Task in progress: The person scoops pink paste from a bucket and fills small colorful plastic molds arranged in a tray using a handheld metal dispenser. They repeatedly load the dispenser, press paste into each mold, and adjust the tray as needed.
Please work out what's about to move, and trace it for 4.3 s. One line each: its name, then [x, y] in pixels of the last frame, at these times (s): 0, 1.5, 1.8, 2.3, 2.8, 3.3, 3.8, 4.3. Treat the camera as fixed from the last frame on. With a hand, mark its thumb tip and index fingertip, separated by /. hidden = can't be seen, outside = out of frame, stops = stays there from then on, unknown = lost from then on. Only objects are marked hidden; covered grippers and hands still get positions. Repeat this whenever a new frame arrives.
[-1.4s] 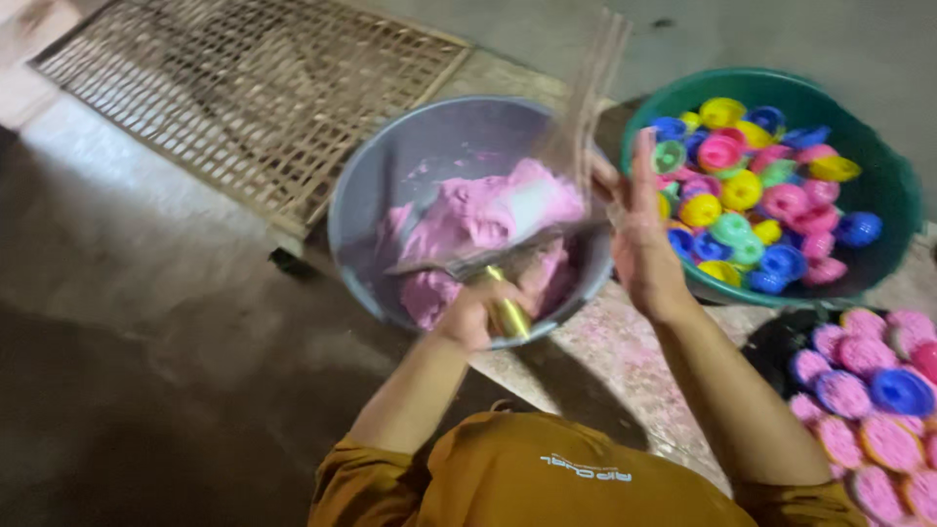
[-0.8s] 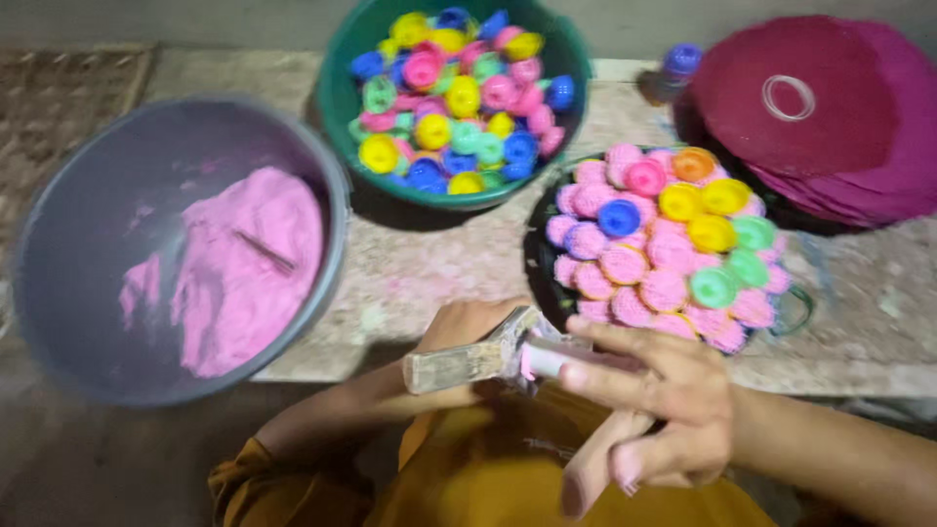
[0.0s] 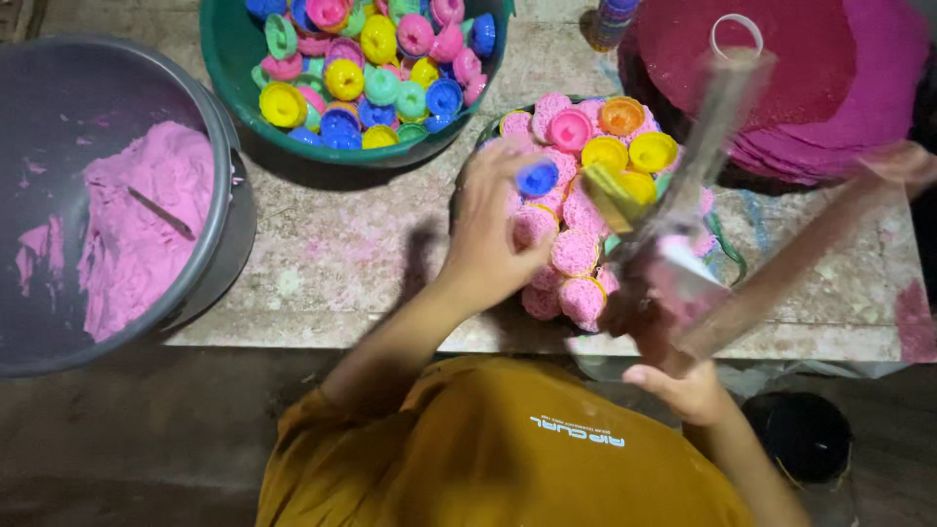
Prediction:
wooden lever press with brass nozzle: [676, 271] [826, 286] [802, 273] [610, 270] [633, 245] [614, 226] stops
left hand: [535, 238]/[512, 177] [483, 265]/[460, 222] [480, 193]/[478, 152] [525, 123]/[592, 113] [550, 106]/[584, 111] [541, 92]/[562, 108] [539, 86]/[562, 104] [551, 76]/[571, 96]
right hand: [637, 381]/[659, 300] [703, 338]/[753, 293] [695, 338]/[740, 287] [683, 337]/[607, 316] [708, 306]/[654, 310] [652, 283]/[638, 320] [643, 274]/[638, 320] [644, 273]/[639, 317]

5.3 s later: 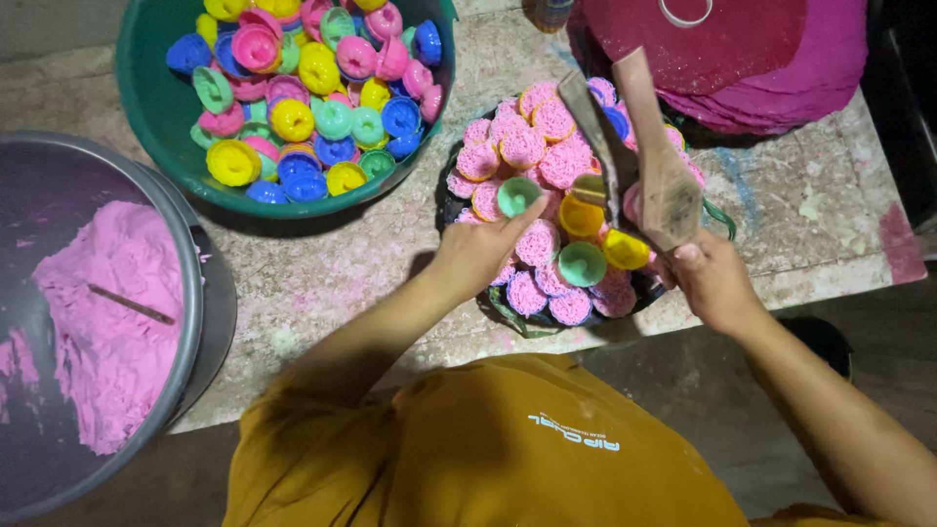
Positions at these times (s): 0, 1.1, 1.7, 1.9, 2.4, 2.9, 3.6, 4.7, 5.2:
wooden lever press with brass nozzle: [647, 198] [544, 148] [544, 151] [562, 149] [577, 135] [683, 163] [772, 270] outside outside
left hand: [509, 237]/[533, 203] [409, 69]/[447, 93] [415, 65]/[449, 95] [440, 77]/[466, 99] [488, 124]/[524, 140] [498, 191]/[502, 178] [530, 203]/[550, 169] outside outside/[36, 455]
right hand: [689, 250]/[653, 244] [589, 155]/[611, 200] [589, 158]/[608, 200] [601, 153]/[626, 190] [625, 145]/[640, 191] [736, 205]/[696, 250] [813, 324]/[745, 307] outside outside

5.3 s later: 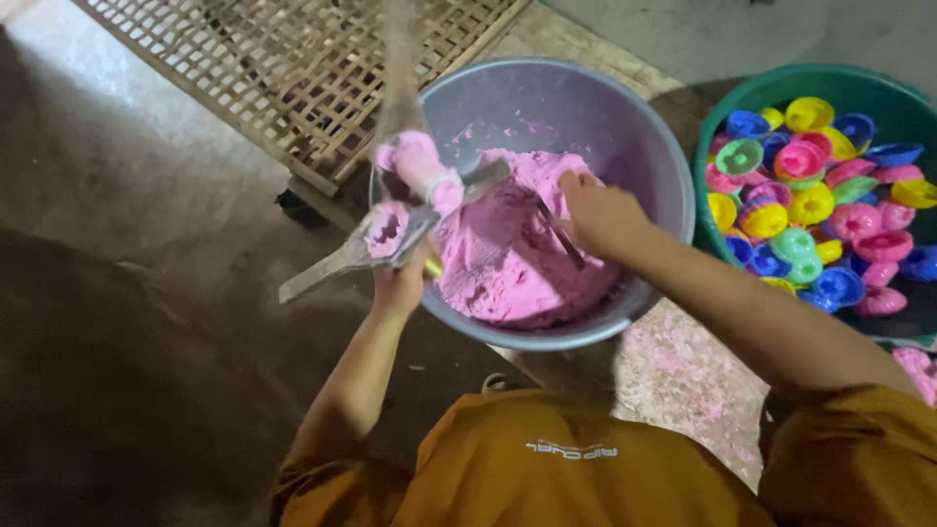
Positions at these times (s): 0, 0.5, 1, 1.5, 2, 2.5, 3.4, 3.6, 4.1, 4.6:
wooden lever press with brass nozzle: [410, 212] [390, 209] [381, 213] [375, 217] [371, 215] [373, 214] [378, 213] [375, 214] [365, 190] [479, 217]
thin metal spatula: [559, 234] [510, 181] [469, 227] [487, 187] [465, 225] [476, 206] [515, 176] [506, 189] [483, 221] [588, 233]
left hand: [427, 241]/[433, 241] [412, 230]/[414, 225] [409, 230]/[415, 224] [403, 227]/[415, 225] [401, 226]/[408, 219] [400, 226]/[410, 222] [410, 226]/[412, 220] [412, 227]/[417, 215] [395, 212]/[401, 214] [497, 232]/[481, 200]
right hand: [555, 225]/[567, 187] [536, 195]/[530, 182] [498, 230]/[496, 223] [499, 224]/[500, 216] [495, 230]/[468, 216] [495, 222]/[485, 211] [544, 202]/[516, 189] [526, 186]/[525, 187] [519, 241]/[496, 223] [650, 240]/[620, 215]

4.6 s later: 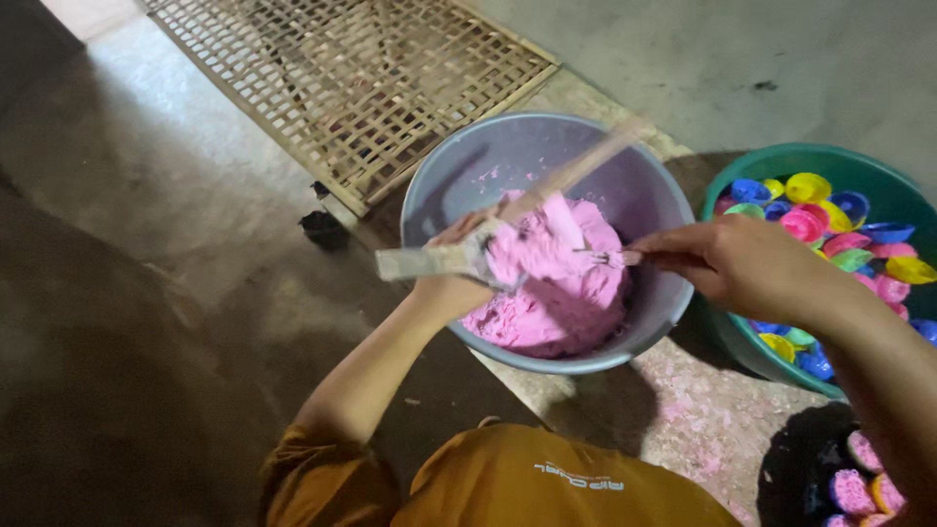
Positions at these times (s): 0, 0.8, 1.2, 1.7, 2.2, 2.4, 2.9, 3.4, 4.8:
wooden lever press with brass nozzle: [501, 242] [509, 236] [513, 214] [528, 256] [513, 268] [519, 265] [498, 247] [490, 229] [717, 391]
thin metal spatula: [600, 258] [544, 260] [574, 240] [578, 271] [571, 290] [558, 281] [526, 260] [528, 268] [595, 282]
left hand: [515, 257]/[504, 227] [527, 252]/[506, 208] [529, 247]/[506, 193] [535, 253]/[532, 212] [524, 287]/[511, 226] [534, 307]/[534, 249] [511, 258]/[496, 224] [503, 242]/[494, 215] [656, 434]/[688, 423]
right hand: [655, 269]/[629, 246] [581, 315]/[572, 259] [601, 290]/[597, 254] [608, 298]/[597, 285] [660, 325]/[630, 293] [576, 314]/[564, 288] [575, 307]/[570, 310] [573, 334]/[562, 274] [910, 385]/[886, 291]

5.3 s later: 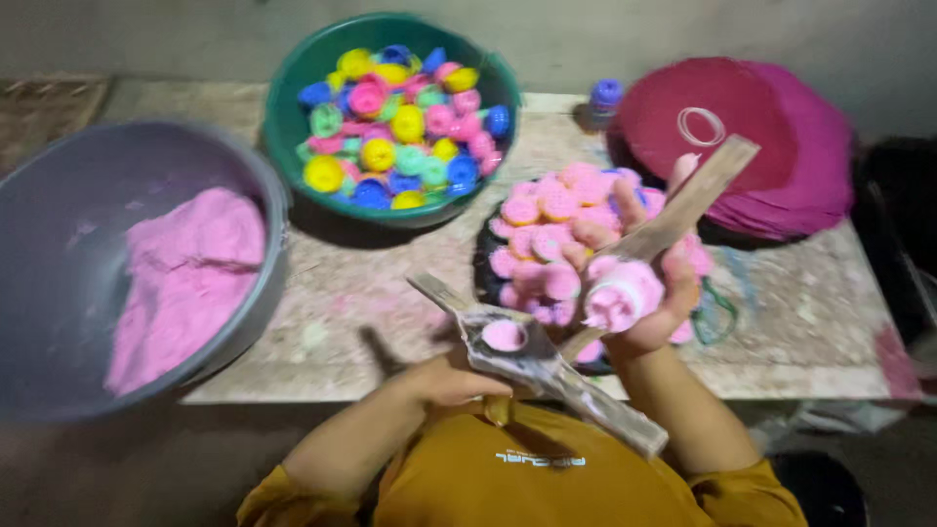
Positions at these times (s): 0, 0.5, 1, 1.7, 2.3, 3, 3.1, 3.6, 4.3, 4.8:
wooden lever press with brass nozzle: [564, 337] [646, 320] [622, 310] [600, 289] [596, 279] [640, 305] [672, 320] [659, 327] [622, 319] [746, 321]
left hand: [525, 400]/[558, 367] [631, 372]/[635, 364] [610, 363]/[614, 350] [586, 334]/[590, 321] [580, 323]/[588, 310] [600, 347]/[621, 339] [623, 363]/[647, 365] [632, 356]/[641, 327] [577, 336]/[615, 312] [592, 273]/[602, 227]
right hand: [684, 251]/[684, 173] [818, 371]/[846, 383] [753, 355]/[763, 361] [742, 351]/[770, 359] [684, 312]/[720, 314] [808, 303]/[785, 289] [820, 329]/[790, 264] [740, 374]/[788, 309] [815, 336]/[856, 349] [741, 419]/[700, 342]

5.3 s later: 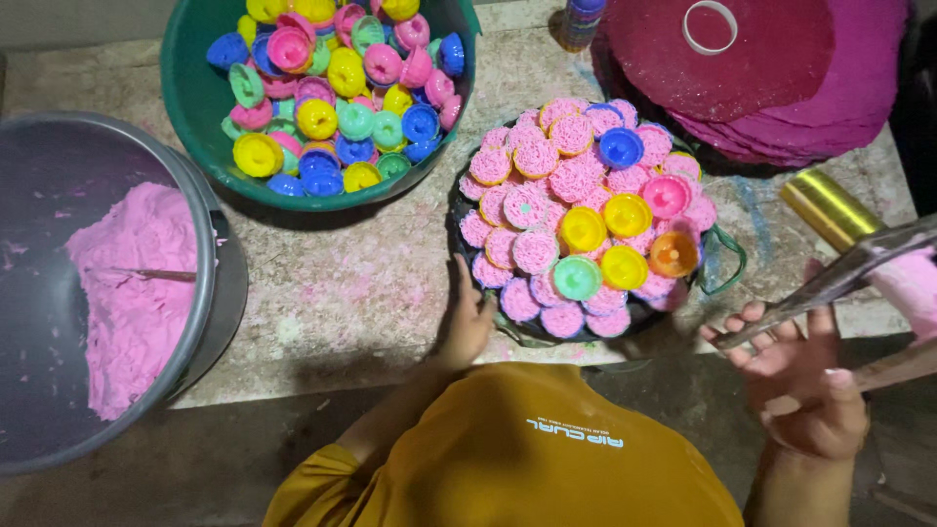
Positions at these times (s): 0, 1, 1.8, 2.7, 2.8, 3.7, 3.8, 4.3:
wooden lever press with brass nozzle: [886, 263] [605, 210] [617, 108] [686, 116] [678, 138] [577, 203] [570, 201] [576, 195]
left hand: [493, 296]/[451, 251] [485, 70]/outside outside [541, 175]/[555, 116] [556, 145]/[549, 78] [454, 122]/[473, 128] [448, 110]/[466, 120] [460, 101]/[478, 115]
right hand: [835, 380]/[807, 283] [689, 228]/[616, 267] [658, 156]/[652, 208] [737, 166]/[674, 160] [738, 186]/[664, 184] [628, 232]/[635, 265] [616, 229]/[622, 260] [622, 220]/[638, 267]

